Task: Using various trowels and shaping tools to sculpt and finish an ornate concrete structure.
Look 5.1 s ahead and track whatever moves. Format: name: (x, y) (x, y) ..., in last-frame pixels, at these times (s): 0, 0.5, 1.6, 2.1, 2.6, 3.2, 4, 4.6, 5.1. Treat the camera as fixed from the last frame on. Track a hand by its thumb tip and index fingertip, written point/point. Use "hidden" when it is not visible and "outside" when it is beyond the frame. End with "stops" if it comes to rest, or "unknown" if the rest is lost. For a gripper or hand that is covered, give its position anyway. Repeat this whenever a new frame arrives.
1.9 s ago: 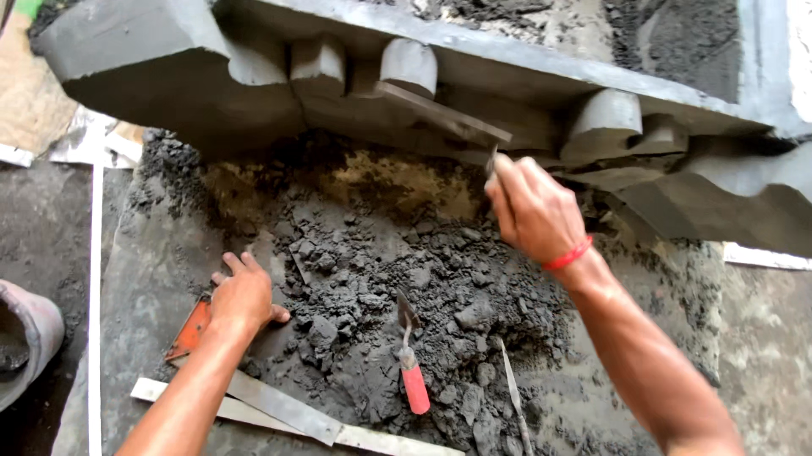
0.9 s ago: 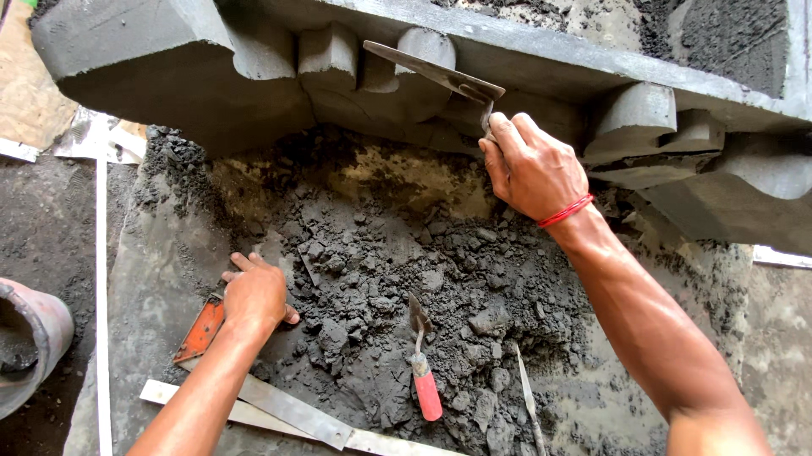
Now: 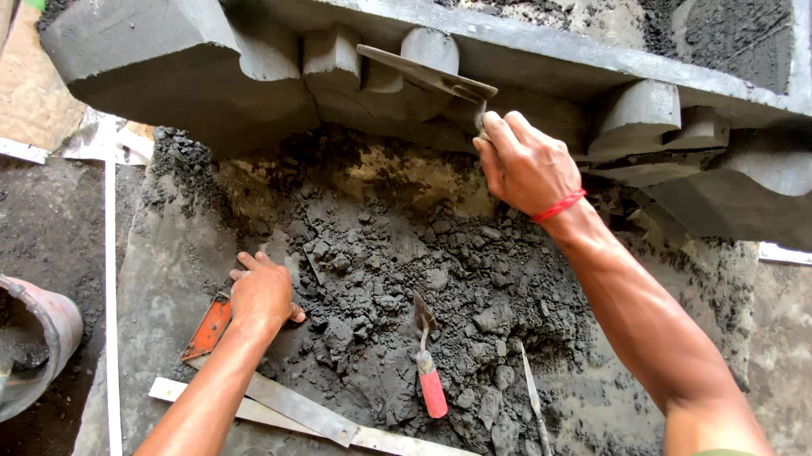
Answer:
large steel trowel with wooden handle: (452, 84) (460, 116) (460, 108) (448, 94) (451, 123) (389, 77) (416, 106) (366, 84) (377, 89)
right hand: (482, 141)/(486, 121) (486, 160)/(486, 145) (483, 158)/(487, 141) (474, 150)/(477, 132) (475, 170)/(476, 155) (413, 132)/(415, 111) (439, 158)/(440, 143) (391, 133)/(394, 112) (396, 138)/(405, 121)

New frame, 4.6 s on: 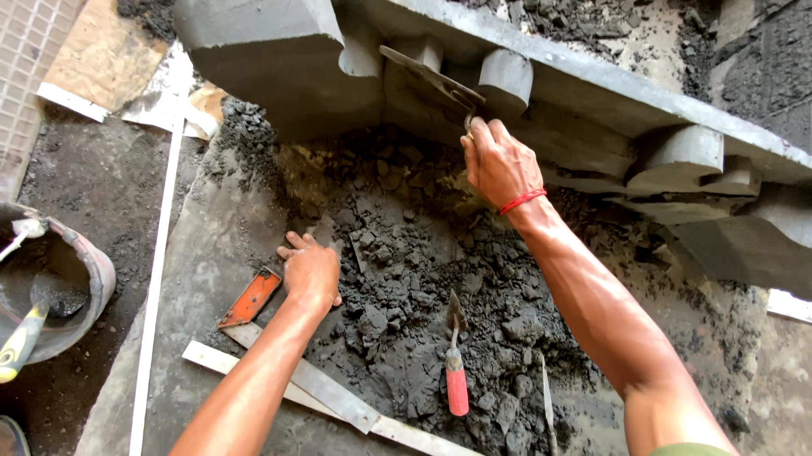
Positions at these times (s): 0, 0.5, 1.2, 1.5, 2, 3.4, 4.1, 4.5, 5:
large steel trowel with wooden handle: (450, 92) (458, 98) (470, 106) (453, 97) (453, 99) (502, 136) (496, 126) (507, 141) (527, 132)
right hand: (464, 140)/(471, 121) (468, 145)/(477, 130) (487, 160)/(496, 143) (468, 149)/(478, 139) (463, 148)/(474, 139) (520, 182)/(525, 174) (511, 171)/(515, 159) (524, 184)/(527, 175) (542, 177)/(545, 163)

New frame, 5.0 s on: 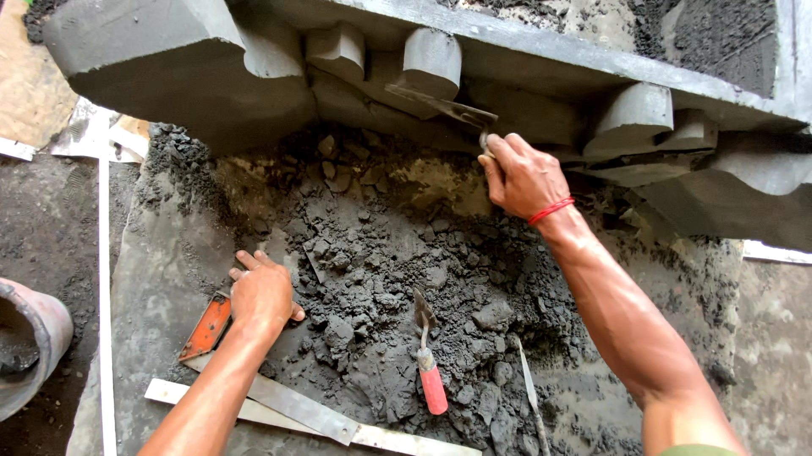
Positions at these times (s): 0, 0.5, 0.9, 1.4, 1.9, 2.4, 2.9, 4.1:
large steel trowel with wooden handle: (462, 113) (442, 120) (451, 120) (445, 125) (454, 136) (430, 120) (445, 131) (432, 126)
right hand: (484, 159)/(486, 144) (464, 163)/(466, 150) (473, 164)/(476, 150) (466, 168)/(468, 153) (479, 178)/(481, 165) (451, 164)/(454, 151) (470, 176)/(476, 166) (456, 168)/(465, 158)

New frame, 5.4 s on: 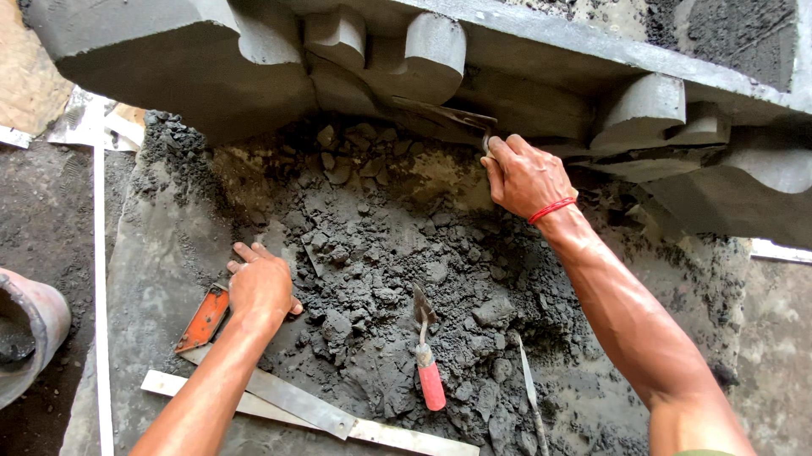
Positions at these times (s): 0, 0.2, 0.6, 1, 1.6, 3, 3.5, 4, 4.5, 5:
large steel trowel with wooden handle: (462, 118) (462, 117) (464, 126) (477, 132) (463, 124) (500, 144) (491, 132) (493, 141) (494, 143) (490, 155)
right hand: (488, 161)/(492, 148) (487, 161)/(490, 149) (488, 168)/(491, 154) (499, 175)/(502, 162) (485, 166)/(490, 151) (523, 187)/(524, 176) (515, 172)/(518, 157) (513, 180)/(515, 166) (516, 183)/(517, 169) (514, 188)/(515, 180)

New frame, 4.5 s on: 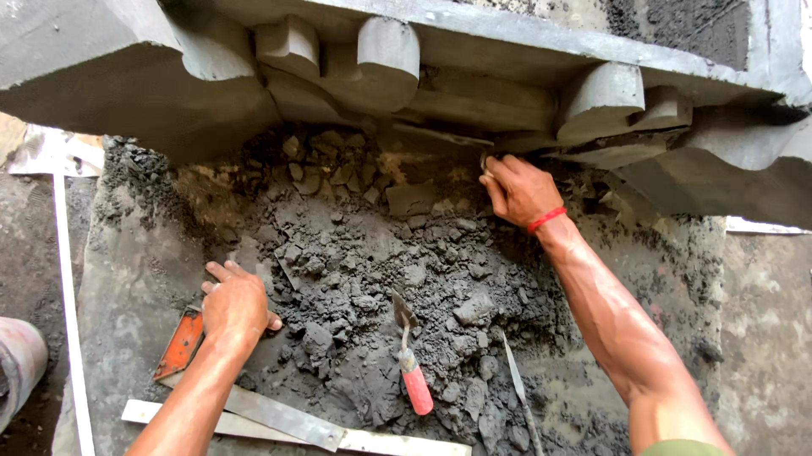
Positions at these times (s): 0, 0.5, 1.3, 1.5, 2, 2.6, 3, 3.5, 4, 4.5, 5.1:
large steel trowel with wooden handle: (459, 139) (457, 152) (438, 137) (433, 138) (412, 136) (364, 127) (365, 184) (390, 194) (423, 314) (461, 315) (486, 155)
small red-handled trowel: (409, 362) (409, 362) (409, 362) (409, 362) (409, 362) (409, 362) (409, 362) (409, 362) (394, 380) (398, 385) (398, 385)
left hand: (275, 330)/(227, 268) (273, 325)/(225, 265) (275, 328)/(228, 268) (275, 330)/(229, 270) (279, 327)/(230, 266) (277, 328)/(229, 267) (278, 328)/(228, 267) (277, 326)/(227, 266) (279, 325)/(229, 260) (406, 330)/(399, 319) (342, 299)/(346, 271)
right hand: (484, 179)/(484, 164) (483, 184)/(484, 175) (457, 174)/(461, 160) (454, 178)/(457, 164) (441, 173)/(441, 160) (391, 164)/(393, 151) (398, 206)/(406, 203) (416, 219)/(429, 223) (468, 331)/(473, 327) (496, 344)/(490, 329) (507, 185)/(511, 187)

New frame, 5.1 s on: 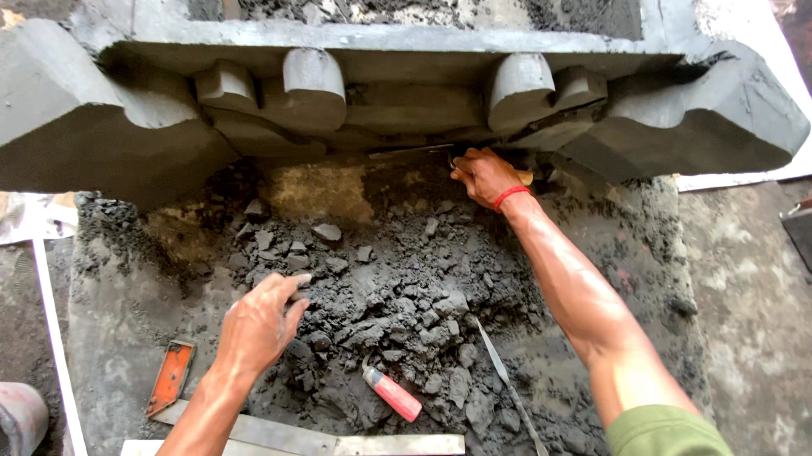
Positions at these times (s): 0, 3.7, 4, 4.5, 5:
large steel trowel with wooden handle: (429, 149) (514, 185) (479, 221) (629, 361) (604, 381)
left hand: (306, 302)/(306, 276) (211, 428)/(239, 373) (322, 342)/(330, 313) (483, 372)/(484, 372) (519, 361)/(509, 353)
right hand: (453, 175)/(458, 176) (520, 214)/(530, 214) (516, 243)/(523, 245) (613, 395)/(609, 397) (522, 390)/(532, 393)

